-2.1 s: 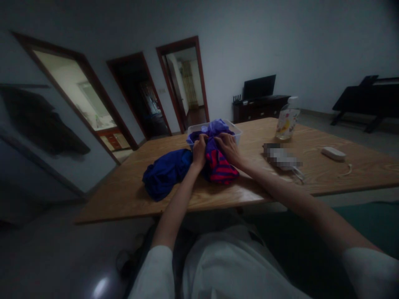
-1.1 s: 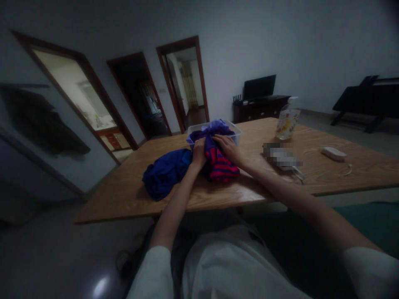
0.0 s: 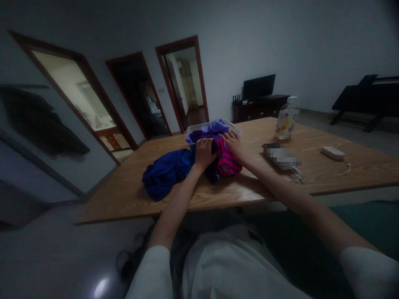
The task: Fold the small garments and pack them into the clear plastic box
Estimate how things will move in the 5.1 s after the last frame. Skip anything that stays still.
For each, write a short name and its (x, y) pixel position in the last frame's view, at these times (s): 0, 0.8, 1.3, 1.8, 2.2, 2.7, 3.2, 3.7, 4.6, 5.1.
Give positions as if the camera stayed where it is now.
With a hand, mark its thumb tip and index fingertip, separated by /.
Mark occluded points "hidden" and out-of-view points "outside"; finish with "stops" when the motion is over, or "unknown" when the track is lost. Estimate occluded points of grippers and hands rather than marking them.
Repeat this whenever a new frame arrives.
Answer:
pink-striped dark purple garment: (223, 159) (225, 159) (225, 157) (228, 154) (225, 154) (218, 156) stops
left hand: (215, 149)/(214, 141) (217, 154)/(216, 143) (219, 149)/(220, 146) (223, 148)/(222, 141) (216, 148)/(216, 139) (213, 149)/(215, 142) (211, 148)/(210, 140) (211, 148)/(210, 138) (207, 146)/(210, 142) (209, 146)/(212, 143)

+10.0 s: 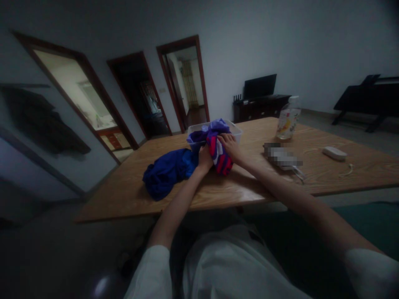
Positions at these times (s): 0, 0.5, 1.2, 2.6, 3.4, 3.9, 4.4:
pink-striped dark purple garment: (219, 155) (217, 155) (221, 155) (229, 150) (223, 148) (214, 147) (215, 147)
left hand: (214, 149)/(216, 143) (213, 149)/(216, 147) (221, 152)/(222, 144) (226, 158)/(231, 149) (214, 147)/(216, 141) (203, 145)/(208, 137) (203, 145)/(210, 137)

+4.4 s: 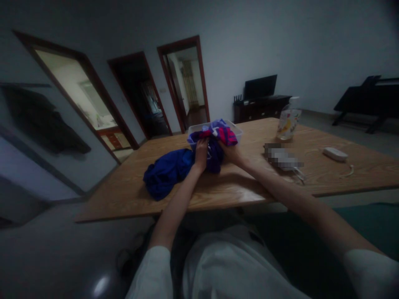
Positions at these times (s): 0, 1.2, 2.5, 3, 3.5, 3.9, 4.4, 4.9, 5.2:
pink-striped dark purple garment: (215, 147) (220, 145) (221, 142) (223, 142) (222, 140) stops
left hand: (204, 145)/(211, 137) (218, 150)/(218, 138) (219, 144)/(218, 136) (220, 146)/(221, 136) (219, 146)/(220, 135) stops
right hand: (218, 149)/(214, 139) (222, 145)/(221, 130) (223, 144)/(220, 133) (224, 141)/(221, 133) (225, 142)/(221, 131) (222, 146)/(217, 136) (225, 140)/(221, 135) stops

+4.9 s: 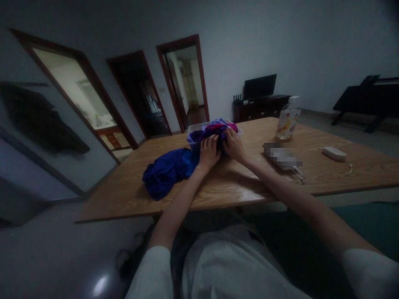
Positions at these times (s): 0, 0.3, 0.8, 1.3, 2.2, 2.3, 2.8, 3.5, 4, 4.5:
pink-striped dark purple garment: (221, 138) (221, 138) (219, 137) (218, 140) (214, 141) (214, 141) (219, 140) (217, 144) stops
left hand: (218, 148)/(219, 136) (218, 148)/(219, 136) (217, 149)/(218, 137) (215, 151)/(217, 138) (208, 144)/(211, 138) (208, 144)/(211, 138) (217, 147)/(217, 136) (211, 145)/(213, 139) (206, 141)/(207, 139) (214, 144)/(216, 135)
right hand: (224, 139)/(221, 134) (224, 140)/(220, 135) (223, 141)/(218, 136) (219, 145)/(218, 137) (220, 149)/(212, 136) (218, 149)/(212, 136) (221, 142)/(217, 136) (217, 149)/(214, 136) (215, 154)/(207, 141) (218, 149)/(213, 137)

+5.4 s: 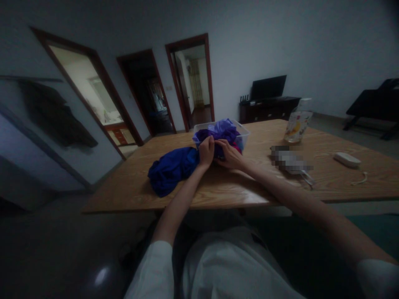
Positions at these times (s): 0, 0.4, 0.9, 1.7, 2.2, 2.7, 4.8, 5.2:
left hand: (212, 137)/(215, 144) (213, 136)/(215, 144) (222, 145)/(222, 145) (212, 136)/(213, 143) (231, 153)/(226, 136) (219, 145)/(218, 137) (228, 153)/(232, 141) (228, 153)/(227, 141)
right hand: (216, 159)/(215, 141) (218, 154)/(216, 146) (221, 147)/(218, 142) (218, 157)/(215, 145) unknown

